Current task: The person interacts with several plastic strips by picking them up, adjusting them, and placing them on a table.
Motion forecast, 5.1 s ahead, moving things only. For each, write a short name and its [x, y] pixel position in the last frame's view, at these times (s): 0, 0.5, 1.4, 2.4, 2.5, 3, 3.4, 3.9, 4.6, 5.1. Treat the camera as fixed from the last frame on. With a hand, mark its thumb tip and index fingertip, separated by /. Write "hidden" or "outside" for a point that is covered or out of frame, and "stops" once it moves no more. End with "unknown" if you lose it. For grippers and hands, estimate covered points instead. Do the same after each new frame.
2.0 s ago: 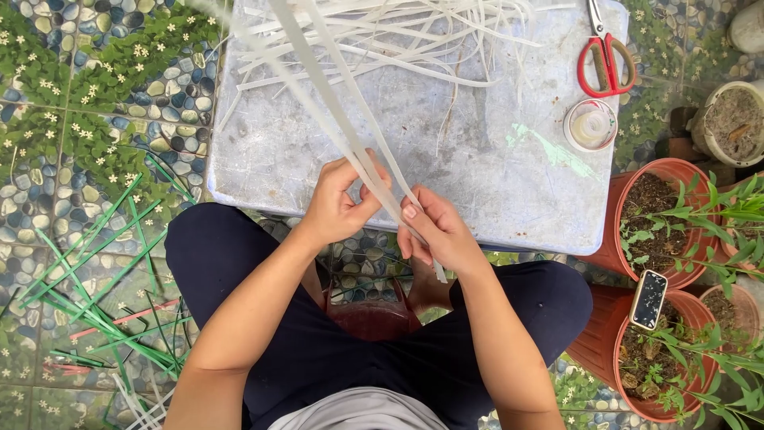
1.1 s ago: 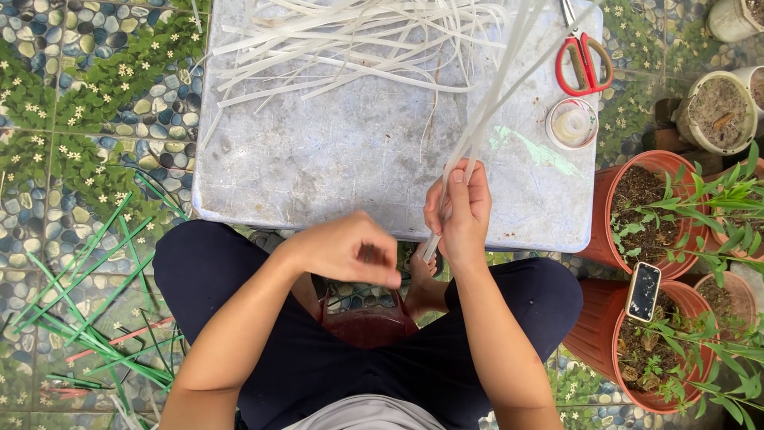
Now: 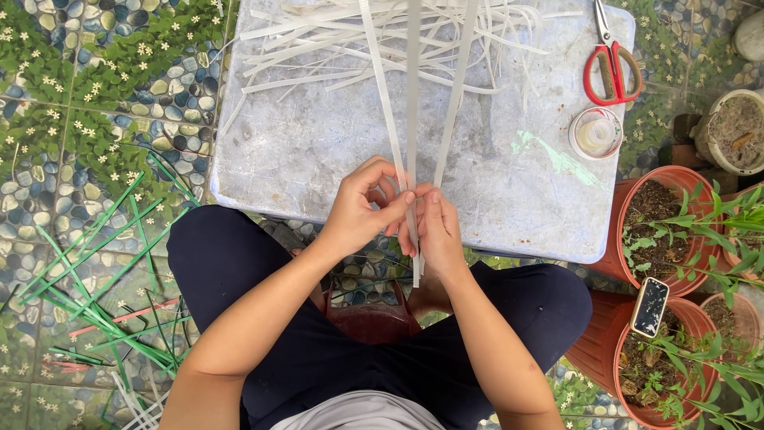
bunch of translucent white plastic strips: [412, 131] [407, 130] [353, 128] [266, 106] [259, 106] [246, 107] [240, 94] [243, 87] [232, 96] [227, 111]
left hand: [413, 197]/[410, 188] [412, 189]/[418, 183] [403, 183]/[408, 177] [365, 144]/[366, 142] [368, 145]/[368, 143] [348, 134]/[351, 130] [354, 132]/[352, 129] [349, 130]/[348, 125] [344, 127]/[341, 122] [340, 127]/[338, 124]
right hand: [439, 193]/[405, 200] [424, 188]/[380, 237] [402, 215]/[389, 224] [438, 191]/[431, 203] [433, 192]/[426, 200] [447, 192]/[434, 194] [431, 208]/[429, 229] [438, 199]/[428, 199] [435, 197]/[429, 190] [462, 182]/[436, 182]

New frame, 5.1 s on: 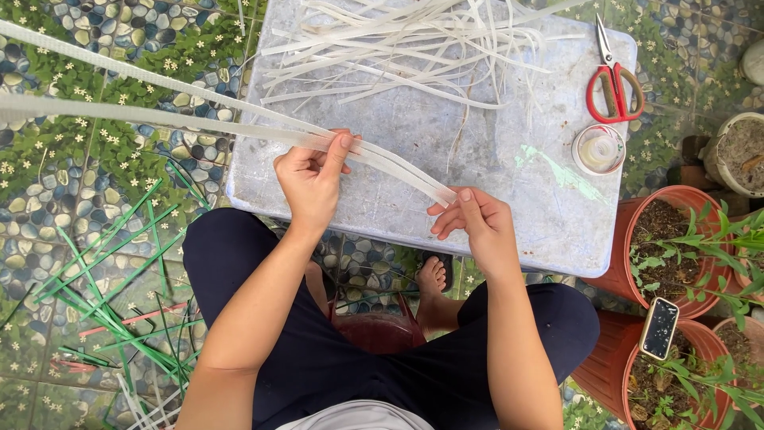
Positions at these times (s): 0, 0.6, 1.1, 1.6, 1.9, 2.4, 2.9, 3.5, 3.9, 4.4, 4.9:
bunch of translucent white plastic strips: [245, 119] [245, 117] [249, 125] [265, 126] [290, 115] [295, 119] [301, 153] [297, 150] [295, 145] [288, 144] [329, 115]
left hand: [349, 137]/[347, 134] [347, 136]/[345, 133] [341, 133]/[342, 131] [352, 138]/[354, 137] [322, 119]/[334, 128] [230, 105]/[183, 103] [415, 196]/[420, 176] [419, 200]/[419, 161] [420, 205]/[419, 163] [418, 205]/[415, 164] [402, 215]/[382, 234]
right hand: [464, 192]/[439, 192] [441, 207]/[435, 194] [445, 216]/[444, 191] [452, 196]/[440, 190] [431, 199]/[421, 193] [432, 200]/[421, 201] [431, 207]/[419, 205] [430, 210]/[419, 206] [426, 210]/[417, 208] [426, 209]/[416, 206] [451, 203]/[438, 198]

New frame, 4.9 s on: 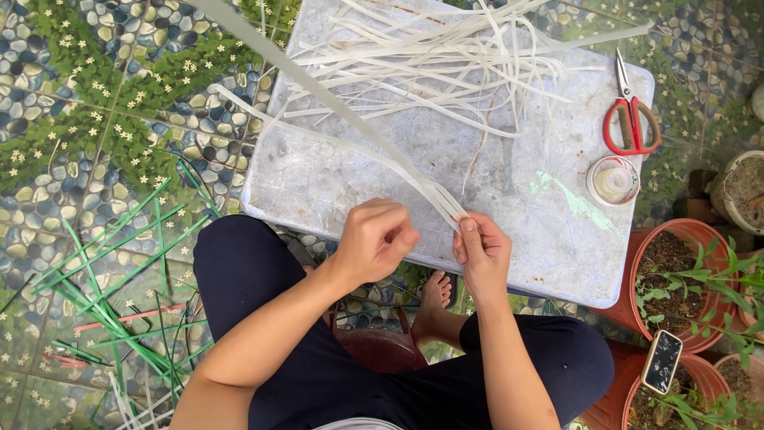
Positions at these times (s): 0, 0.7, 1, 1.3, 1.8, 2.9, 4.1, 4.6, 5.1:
bunch of translucent white plastic strips: [352, 125] [324, 132] [312, 136] [314, 145] [321, 173] [353, 148] [361, 152] [365, 153] [368, 154]
left hand: [422, 231]/[399, 248] [400, 177]/[420, 176] [375, 162]/[395, 156] [367, 154]/[384, 150] [388, 177]/[387, 151] [395, 169]/[422, 196] [395, 171]/[417, 195] [396, 172]/[418, 197] [399, 173]/[416, 201]
right hand: [468, 220]/[455, 214] [439, 224]/[428, 224] [446, 233]/[433, 233] [468, 235]/[454, 234] [451, 231]/[440, 233] [432, 239]/[417, 252] [428, 252]/[415, 248] [432, 246]/[414, 252] [423, 250]/[412, 256]

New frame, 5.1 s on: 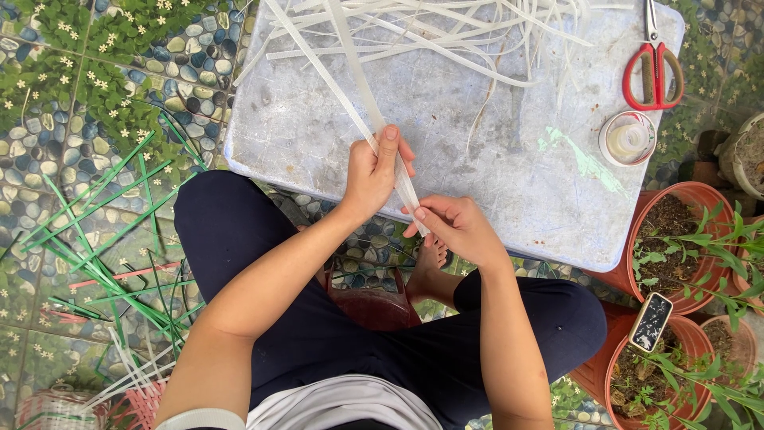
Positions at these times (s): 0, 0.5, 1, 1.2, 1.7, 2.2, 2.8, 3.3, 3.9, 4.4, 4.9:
bunch of translucent white plastic strips: [358, 105] [356, 105] [358, 102] [358, 101] [355, 101] [359, 101] [338, 91] [331, 80] [299, 41] [292, 39] [232, 36]
left hand: [392, 128]/[411, 160] [393, 127]/[415, 159] [394, 130]/[414, 160] [394, 128]/[416, 158] [394, 128]/[415, 160] [395, 128]/[414, 163] [390, 131]/[401, 150] [388, 124]/[398, 150] [385, 134]/[395, 157] [380, 372]/[391, 363] [377, 369]/[394, 355]
right hand: [417, 213]/[405, 220] [426, 207]/[413, 221] [421, 209]/[410, 223] [425, 207]/[412, 220] [418, 212]/[410, 223] [411, 218]/[408, 228] [414, 220]/[404, 236] [407, 218]/[392, 223] [399, 195]/[401, 218] [395, 186]/[395, 204] [393, 185]/[395, 204]

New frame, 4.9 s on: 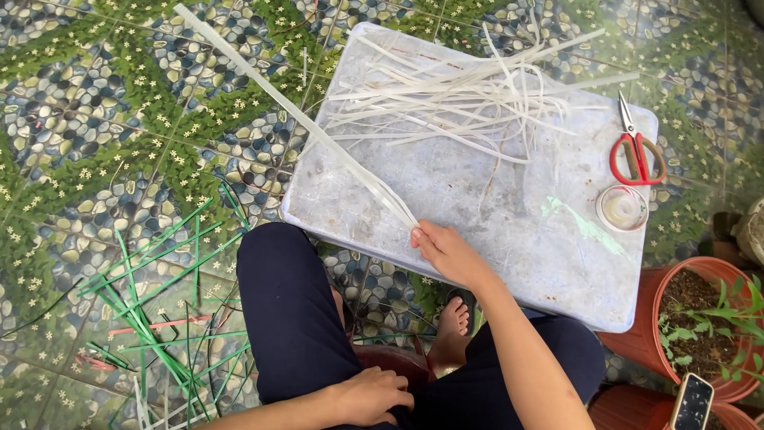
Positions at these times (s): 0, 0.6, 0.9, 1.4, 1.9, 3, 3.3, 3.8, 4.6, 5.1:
bunch of translucent white plastic strips: [304, 122] [316, 120] [325, 112] [347, 111] [361, 177] [316, 141] [323, 154] [336, 155] stops
left hand: [395, 422]/[412, 409] [395, 390]/[414, 386] [403, 409]/[398, 392] [450, 300]/[449, 292] [394, 206]/[400, 187] [382, 188]/[380, 182] [396, 195]/[396, 194] [401, 197]/[404, 197] stops
right hand: [415, 233]/[417, 251] [422, 230]/[422, 249] [426, 233]/[424, 252] [428, 227]/[430, 246] [423, 231]/[426, 251] [436, 245]/[441, 262] [447, 242]/[446, 248] [437, 244]/[450, 255] stops

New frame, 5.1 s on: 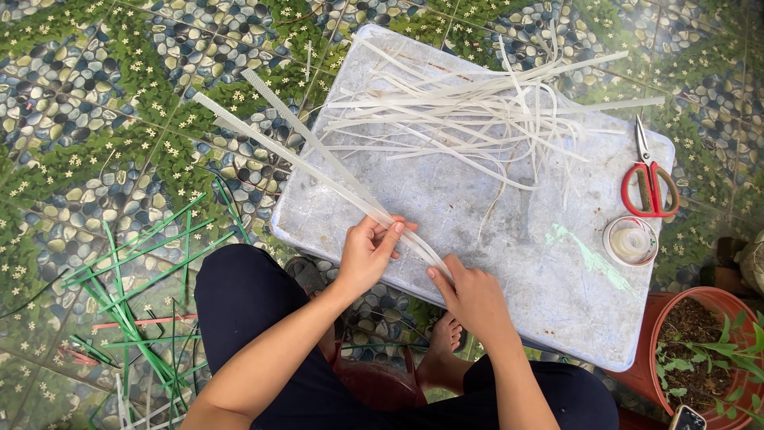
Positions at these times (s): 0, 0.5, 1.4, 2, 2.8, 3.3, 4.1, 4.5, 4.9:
bunch of translucent white plastic strips: [328, 177] [326, 175] [329, 176] [341, 175] [340, 172] [337, 169] [376, 179] [384, 181] [399, 186]
left hand: [402, 226]/[405, 223] [404, 227]/[406, 225] [404, 226]/[406, 224] [402, 225]/[406, 222] [432, 270]/[424, 222] [400, 234]/[419, 212] [402, 201]/[405, 171] [400, 201]/[402, 188] [403, 202]/[398, 203]
right hand: [429, 275]/[447, 281] [430, 275]/[447, 282] [433, 273]/[448, 283] [433, 275]/[447, 283] [432, 276]/[448, 284] [434, 276]/[450, 285] [438, 275]/[452, 291] [451, 276]/[460, 290] [470, 275]/[479, 289]

